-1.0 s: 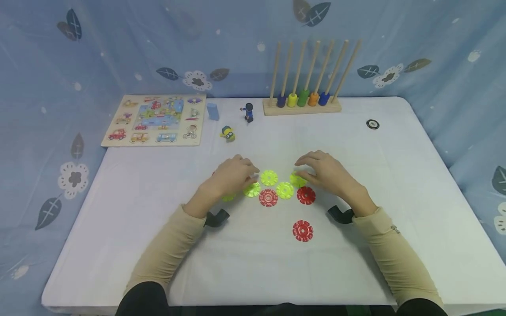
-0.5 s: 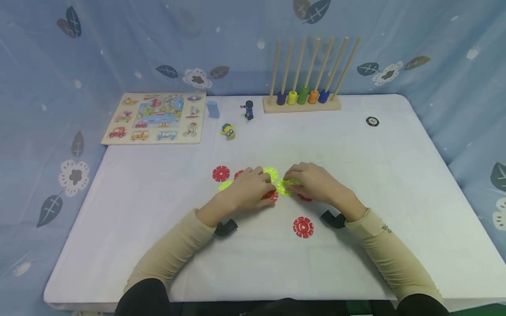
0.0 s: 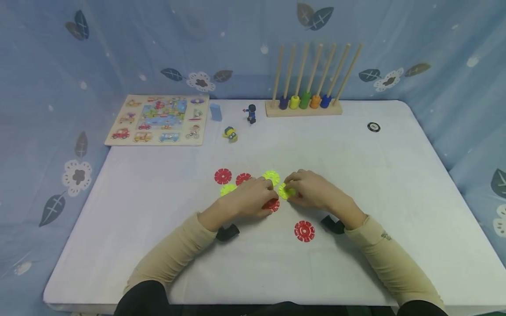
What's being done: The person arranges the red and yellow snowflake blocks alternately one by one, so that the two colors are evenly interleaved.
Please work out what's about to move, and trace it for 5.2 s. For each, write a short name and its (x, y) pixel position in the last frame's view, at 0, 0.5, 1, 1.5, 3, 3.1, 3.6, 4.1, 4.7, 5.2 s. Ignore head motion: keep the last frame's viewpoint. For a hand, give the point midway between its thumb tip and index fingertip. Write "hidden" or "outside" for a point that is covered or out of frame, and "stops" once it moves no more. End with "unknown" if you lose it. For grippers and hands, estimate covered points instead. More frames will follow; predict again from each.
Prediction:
red snowflake block: (271, 204) (271, 211) (249, 165) (245, 157) stops
yellow snowflake block: (287, 190) (289, 195) (292, 195) (305, 168) (259, 156) stops
red snowflake block: (309, 197) (309, 197) (309, 197) (309, 197) (309, 197) (309, 197) (309, 197) (309, 197) (307, 201) (313, 179)
left hand: (275, 208) (272, 215) (251, 169) (246, 160) stops
right hand: (289, 197) (291, 201) (293, 198) (306, 171) (261, 156) (265, 154) (302, 167) (307, 204) (307, 206) (308, 174)

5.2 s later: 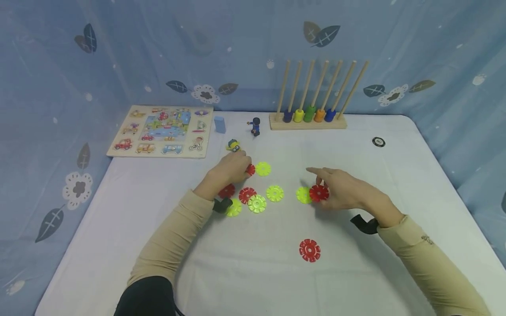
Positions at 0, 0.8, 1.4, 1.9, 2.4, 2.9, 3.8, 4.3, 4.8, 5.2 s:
red snowflake block: (319, 193) (282, 168) stops
yellow snowflake block: (304, 195) (304, 195) (304, 195) (304, 195) (304, 195) (303, 196) (313, 179) (300, 169) (295, 170) (295, 170)
right hand: (314, 188) (279, 168) (277, 170) (293, 171) (306, 193) (301, 202) (311, 181) (298, 172) stops

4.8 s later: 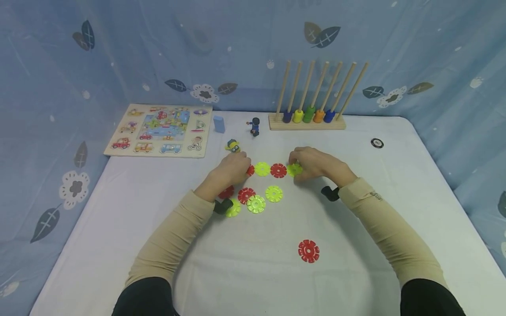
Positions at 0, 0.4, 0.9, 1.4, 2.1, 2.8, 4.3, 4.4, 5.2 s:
red snowflake block: (308, 251) (308, 251) (308, 251) (308, 253) (310, 223) (317, 176) (309, 174) stops
right hand: (294, 173) (294, 172) (297, 211) (307, 261) (311, 229) (317, 181) (300, 181) (295, 185) (273, 203)

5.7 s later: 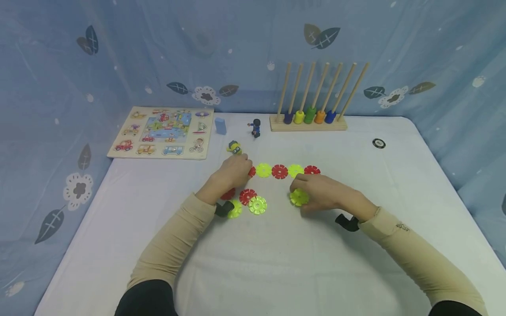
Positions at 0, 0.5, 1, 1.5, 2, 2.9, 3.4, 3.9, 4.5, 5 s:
yellow snowflake block: (299, 197) (334, 181) (330, 171) stops
red snowflake block: (247, 197) (247, 197) (247, 197) (247, 197) (247, 197) (247, 197) (247, 198) (247, 200) (265, 191) (307, 183)
yellow snowflake block: (258, 205) (258, 205) (258, 205) (258, 205) (258, 205) (260, 210) (264, 216) stops
right hand: (298, 202) (334, 185) (330, 174) (326, 170) (290, 185) (263, 213) (253, 202) (251, 204) (266, 196) (308, 187)

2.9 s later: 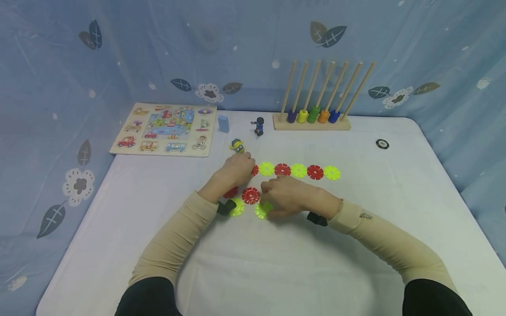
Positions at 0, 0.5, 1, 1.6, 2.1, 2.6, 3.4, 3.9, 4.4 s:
red snowflake block: (251, 196) (250, 197) (250, 198) (268, 190) (311, 182) (350, 175) stops
right hand: (266, 212) (256, 201) (254, 203) (269, 195) (311, 187) (351, 178) (351, 175) (325, 178) (289, 198)

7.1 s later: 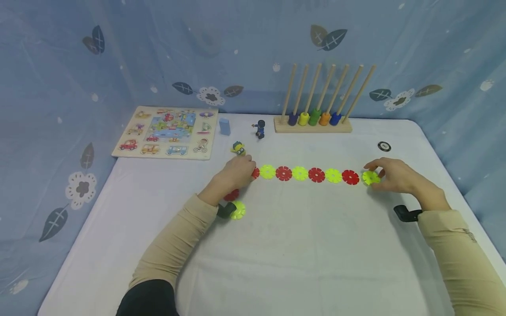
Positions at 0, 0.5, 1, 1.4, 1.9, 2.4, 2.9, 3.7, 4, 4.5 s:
red snowflake block: (232, 194) (232, 194) (232, 194) (232, 194) (232, 194) (237, 193) (267, 199) (274, 201) (275, 204) (312, 195)
right hand: (370, 179) (366, 178) (332, 184) (295, 199) (260, 209) (254, 205) (272, 206) (274, 208) (276, 209) (312, 201)

